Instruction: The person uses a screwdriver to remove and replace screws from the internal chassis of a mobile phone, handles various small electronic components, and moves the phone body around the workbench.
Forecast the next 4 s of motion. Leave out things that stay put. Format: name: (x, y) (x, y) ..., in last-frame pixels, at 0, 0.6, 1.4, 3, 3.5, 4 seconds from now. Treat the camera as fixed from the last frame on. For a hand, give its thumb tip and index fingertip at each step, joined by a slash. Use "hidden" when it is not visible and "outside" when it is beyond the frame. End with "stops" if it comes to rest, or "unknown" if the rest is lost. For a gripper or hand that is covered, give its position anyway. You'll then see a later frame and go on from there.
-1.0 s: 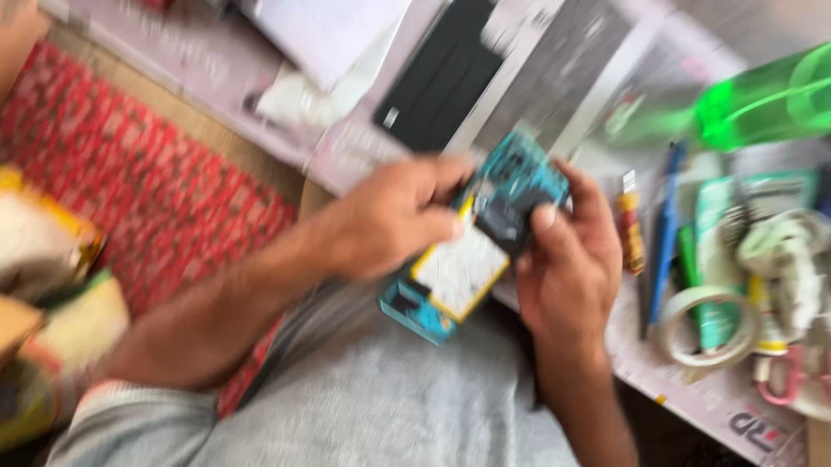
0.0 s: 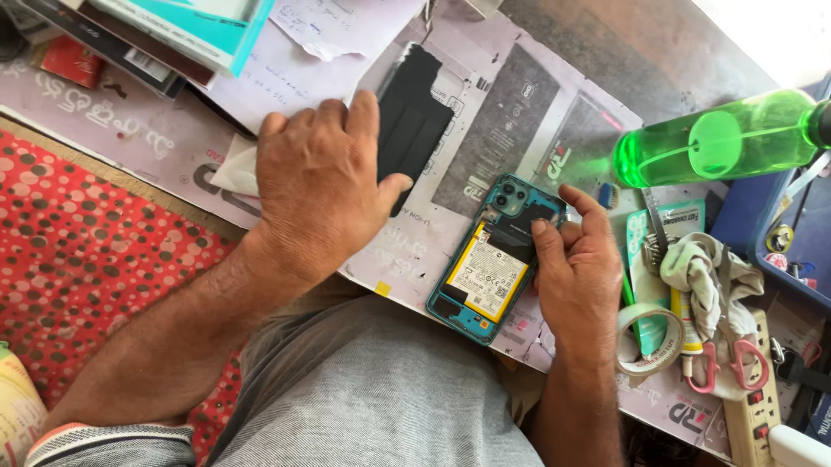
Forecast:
black phone back cover: (409, 123) (400, 111) hidden (389, 200) stops
left hand: (403, 183)/(360, 101) (382, 117)/(348, 115) unknown
right hand: (538, 222)/(561, 191) (535, 219)/(562, 188) (448, 290)/(419, 264) (441, 300)/(448, 296) (455, 316)/(476, 310) (435, 338)/(455, 333)

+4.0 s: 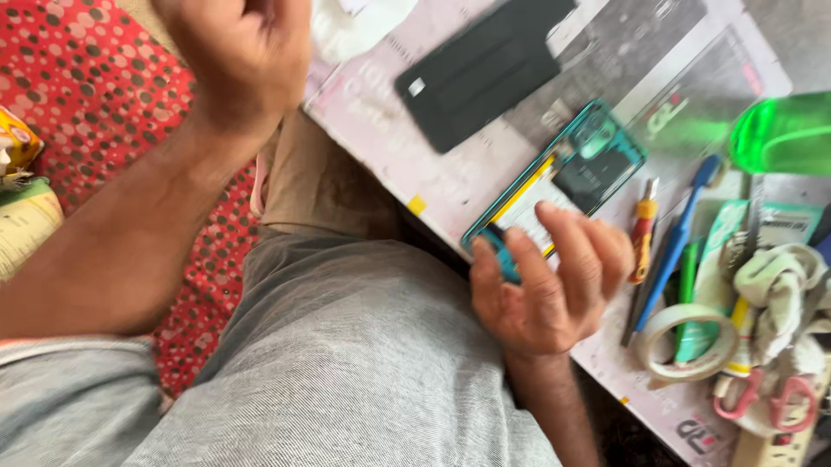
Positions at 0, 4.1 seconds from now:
right hand: (482, 236)/(513, 234) (502, 168)/(524, 175)

